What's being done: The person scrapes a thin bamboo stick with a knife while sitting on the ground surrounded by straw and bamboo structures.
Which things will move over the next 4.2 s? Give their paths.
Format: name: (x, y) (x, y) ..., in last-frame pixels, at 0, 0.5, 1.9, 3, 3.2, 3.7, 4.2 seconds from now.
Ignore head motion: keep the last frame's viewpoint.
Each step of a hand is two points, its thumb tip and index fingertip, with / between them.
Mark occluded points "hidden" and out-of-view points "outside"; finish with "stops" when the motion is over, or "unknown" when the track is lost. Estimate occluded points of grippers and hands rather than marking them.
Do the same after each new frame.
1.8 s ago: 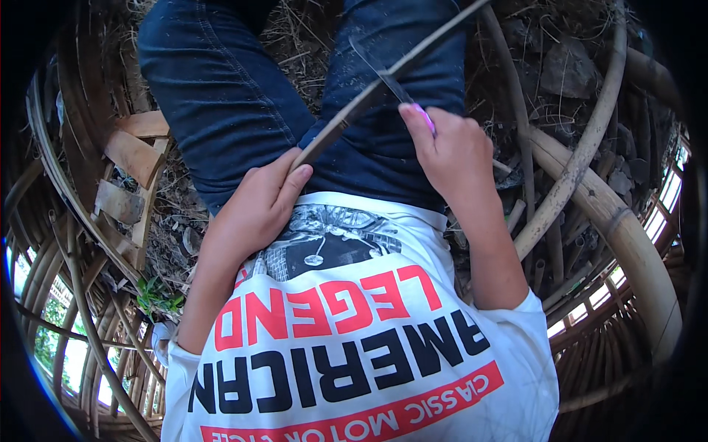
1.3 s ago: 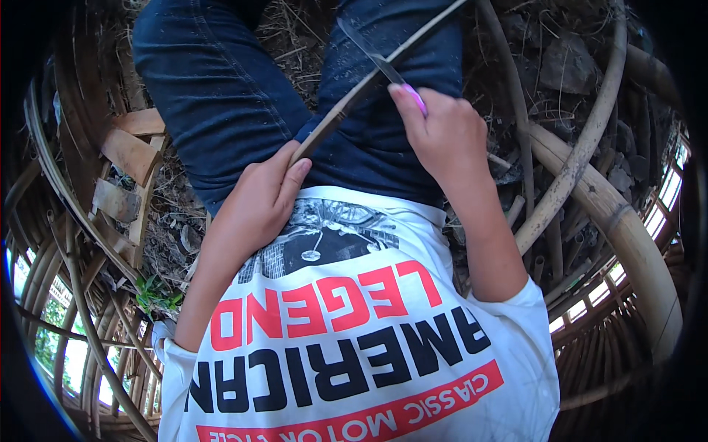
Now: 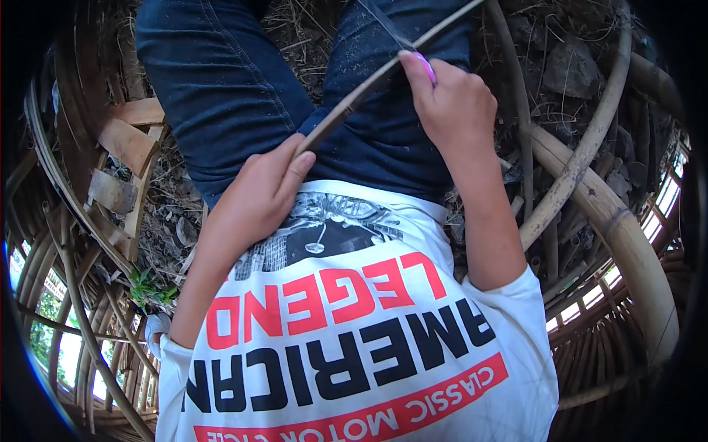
pink-handled knife: (406, 46) (435, 42) (411, 51) (420, 58) (407, 38) (411, 62) (415, 65)
left hand: (310, 148)/(305, 155) (299, 143)/(298, 162) (294, 133)/(288, 167) (300, 136)/(292, 167) (297, 133)/(292, 163) (297, 139)/(291, 169) (300, 140)/(294, 166)
right hand: (396, 60)/(427, 86) (434, 52)/(440, 79) (413, 56)/(423, 84) (426, 62)/(431, 92) (419, 50)/(423, 82) (414, 65)/(428, 92) (415, 71)/(433, 95)

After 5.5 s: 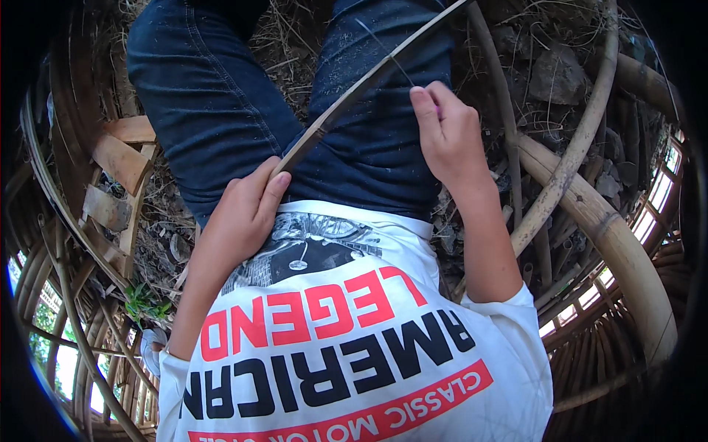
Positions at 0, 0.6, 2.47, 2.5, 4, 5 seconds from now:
thin bamboo strip: (319, 126) (328, 128) (332, 125) (330, 124) (327, 131) (292, 145)
pink-handled knife: (406, 76) (400, 77) (405, 75) (398, 65) (422, 52) (433, 70)
left hand: (287, 169)/(282, 183) (287, 176)/(278, 181) (291, 169)/(284, 173) (291, 168)/(285, 172) (290, 171)/(280, 176) (247, 188)/(238, 206)
right hand: (412, 89)/(421, 109) (401, 87)/(421, 110) (412, 92)/(424, 116) (405, 80)/(419, 105) (421, 61)/(438, 81) (433, 89)/(428, 104)

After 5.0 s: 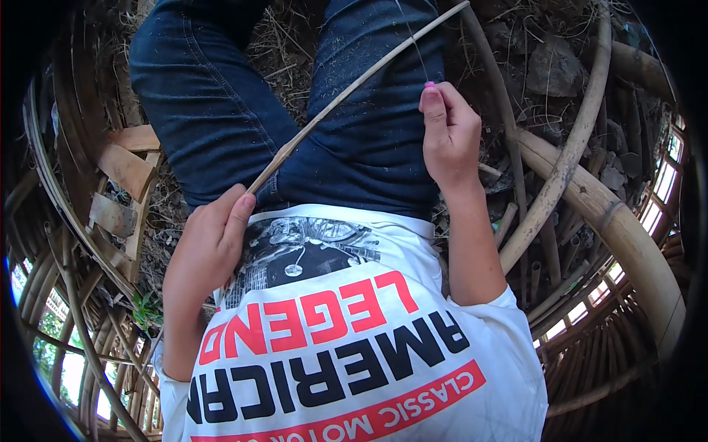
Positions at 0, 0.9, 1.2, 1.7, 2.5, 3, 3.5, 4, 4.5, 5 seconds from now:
thin bamboo strip: (290, 147) (296, 158) (296, 158) (299, 157) (297, 168) (295, 156) (298, 163) (298, 164) (293, 155) (297, 162)
pink-handled knife: (423, 66) (372, 83) (381, 93) (368, 73) (386, 108) (366, 72) (382, 93) (377, 91) (359, 74) (378, 97)
left hand: (247, 190)/(238, 209) (256, 197)/(248, 245) (264, 199)/(253, 233) (268, 199)/(261, 225) (270, 203)/(267, 213) (268, 199)/(267, 212) (271, 201)/(271, 215) (268, 199)/(261, 218) stops
right hand: (423, 84)/(420, 101) (377, 90)/(397, 117) (386, 103)/(404, 126) (375, 86)/(394, 113) (388, 114)/(404, 137) (377, 88)/(392, 116) (383, 99)/(398, 127) (380, 96)/(394, 123) (368, 89)/(391, 115) (374, 106)/(401, 127)

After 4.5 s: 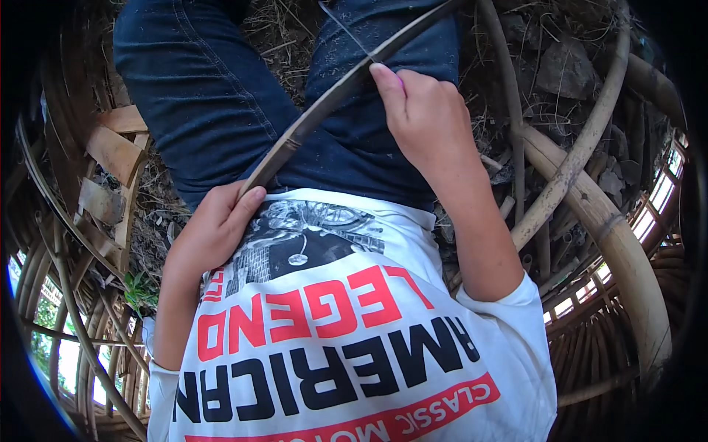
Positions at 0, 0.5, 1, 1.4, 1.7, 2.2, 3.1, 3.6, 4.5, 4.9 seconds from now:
thin bamboo strip: (292, 139) (296, 147) (291, 139) (294, 142) (277, 150) (277, 174) (257, 124) outside outside outside
pink-handled knife: (371, 57) (389, 83) (374, 60) (398, 58) (410, 41) outside outside (533, 23) hidden hidden
left hand: (265, 186)/(261, 200) (262, 186)/(257, 202) (266, 184)/(262, 201) (263, 187)/(262, 198) (242, 206)/(247, 206) (245, 220)/(250, 216) (232, 190)/(233, 210) (233, 44)/(246, 87) outside outside
right hand: (379, 74)/(401, 103) (384, 93)/(411, 117) (375, 80)/(407, 98) (391, 74)/(419, 92) (414, 50)/(448, 73) (491, 6)/(512, 31) outside (529, 32)/(523, 29) unknown

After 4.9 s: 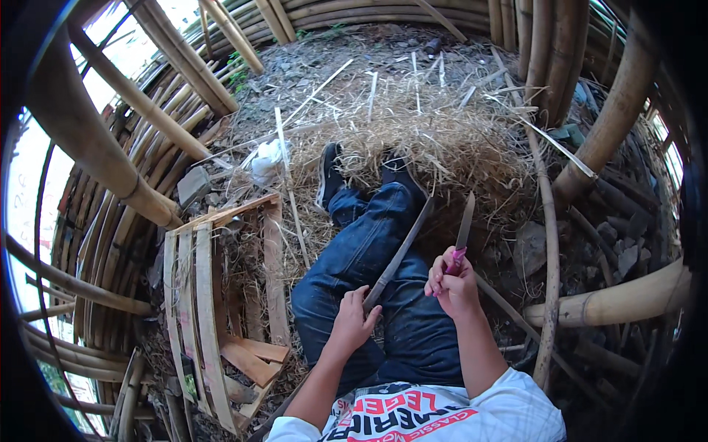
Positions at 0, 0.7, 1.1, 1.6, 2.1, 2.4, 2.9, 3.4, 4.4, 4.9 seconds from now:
thin bamboo strip: (375, 294) (369, 307) (369, 307) (372, 296) (375, 301) (376, 314) (379, 341) (377, 368) (375, 372) (375, 362)
pink-handled knife: (461, 242) (431, 262) (419, 268) (456, 255) (447, 256) (420, 269) (415, 304) (415, 321) (440, 308) (427, 308)
left hand: (379, 304)/(366, 284) (429, 314)/(401, 271) (421, 317)/(394, 271) (372, 311)/(360, 295) (366, 318)/(361, 319) (365, 336)/(359, 339) (361, 365)/(351, 370) (355, 390)/(346, 393) (357, 389)/(350, 393) (353, 380)/(344, 385)
right hand: (436, 283)/(448, 263) (409, 298)/(419, 293) (405, 305)/(413, 298) (441, 290)/(449, 277) (455, 263)/(441, 279) (432, 276)/(427, 285) (421, 307)/(429, 314) (417, 322)/(429, 332) (438, 314)/(452, 319) (427, 312)/(436, 318)

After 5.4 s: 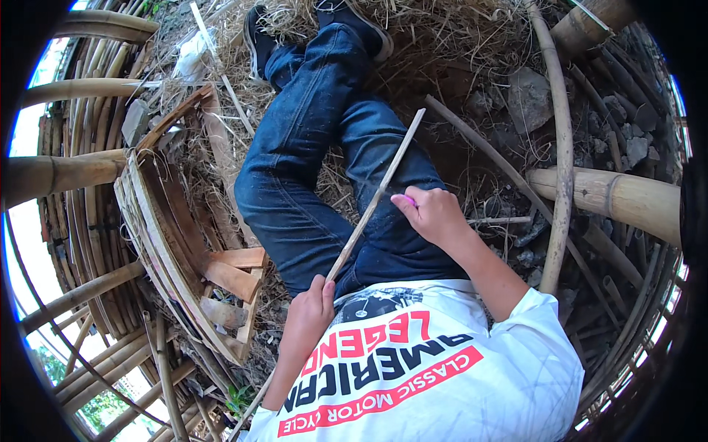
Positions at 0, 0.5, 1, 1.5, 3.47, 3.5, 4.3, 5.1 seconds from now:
thin bamboo strip: (346, 253) (352, 252) (352, 253) (354, 254) (359, 254) (359, 253) (372, 240) (371, 244)
pink-handled knife: (394, 193) (397, 183) (394, 179) (396, 183) (414, 176) (415, 176) (427, 165) (428, 157)
left hand: (330, 279)/(322, 289) (335, 281)/(327, 290) (338, 281)/(331, 290) (341, 282)/(333, 292) (345, 282)/(339, 292) (345, 282)/(339, 292) (354, 281)/(344, 285) (357, 279)/(349, 285)
right hand: (394, 195)/(410, 200) (402, 186)/(419, 193) (399, 186)/(419, 193) (402, 187)/(423, 194) (413, 183)/(433, 188) (416, 184)/(435, 190) (435, 171)/(449, 176) (437, 167)/(449, 171)

